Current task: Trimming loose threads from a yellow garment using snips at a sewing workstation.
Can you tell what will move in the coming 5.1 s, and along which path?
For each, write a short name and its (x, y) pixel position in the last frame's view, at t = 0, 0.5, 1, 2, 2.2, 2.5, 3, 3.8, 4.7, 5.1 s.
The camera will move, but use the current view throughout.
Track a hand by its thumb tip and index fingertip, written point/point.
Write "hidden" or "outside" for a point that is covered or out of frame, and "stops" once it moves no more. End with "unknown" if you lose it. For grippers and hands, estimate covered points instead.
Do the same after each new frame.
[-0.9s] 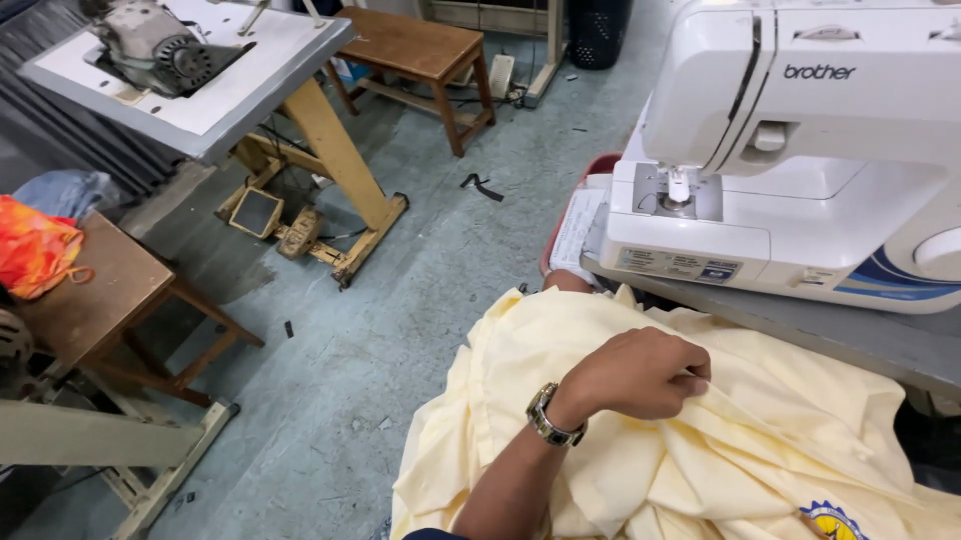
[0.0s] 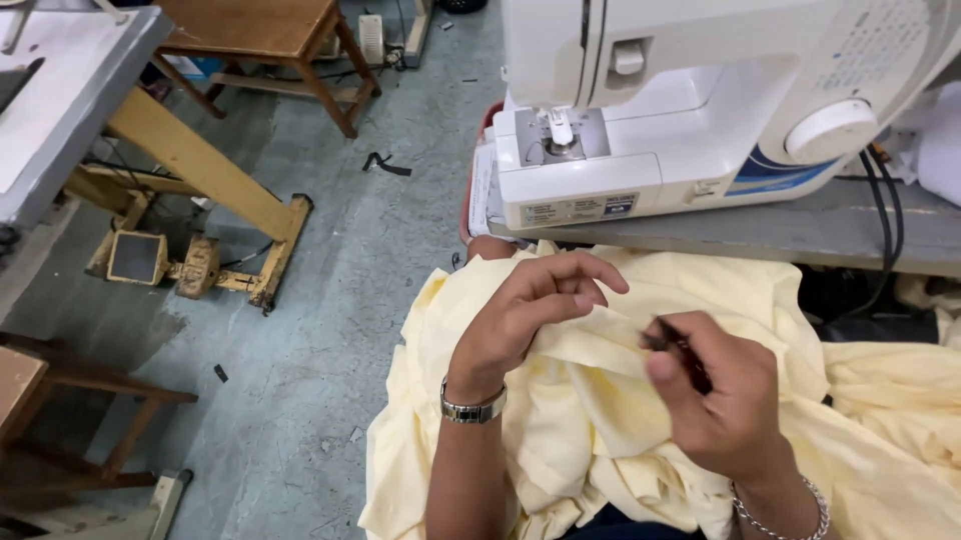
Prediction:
pale yellow garment with logo: (601, 397) (616, 404) (621, 409) (602, 402) (601, 399) (606, 398) (602, 387) stops
red and black thread snips: (679, 353) (671, 370) (672, 359) (706, 345) (703, 330) (699, 316) (656, 283) (639, 304) (639, 313) (646, 313)
left hand: (591, 301)/(621, 293) (611, 323)/(626, 297) (621, 325)/(635, 299) (569, 295)/(557, 275) (572, 279)/(564, 274) (607, 300)/(598, 273) (608, 267)/(611, 269) (597, 285)/(606, 281) (602, 281)/(609, 281) (602, 278)/(607, 278)
right hand: (656, 358)/(649, 337) (649, 368)/(670, 398) (655, 361)/(657, 367) (676, 338)/(690, 367) (678, 327)/(676, 335) (680, 299)/(668, 321) (668, 285)/(659, 283) (625, 293)/(637, 305) (624, 304)/(642, 312) (633, 300)/(648, 310)

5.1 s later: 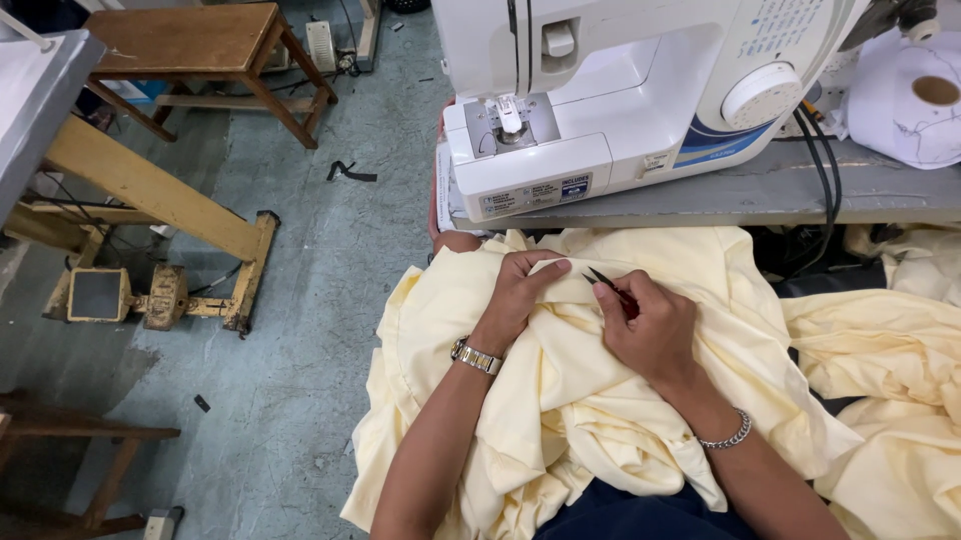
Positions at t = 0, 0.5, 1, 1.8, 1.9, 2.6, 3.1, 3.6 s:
red and black thread snips: (614, 293) (620, 290) (609, 289) (641, 283) (657, 280) (639, 273) (615, 288) (614, 294)
left hand: (570, 264)/(575, 263) (567, 261)/(571, 262) (566, 263)/(578, 262) (530, 263)/(536, 268) (530, 271)/(543, 271) (559, 254)/(566, 262) (583, 280)/(584, 274) (589, 287)/(589, 275)
right hand: (601, 281)/(616, 290) (603, 279)/(618, 289) (591, 282)/(609, 289) (635, 281)/(637, 280) (657, 273)/(652, 280) (622, 258)/(615, 257) (605, 284)/(613, 287) (599, 285)/(614, 290)

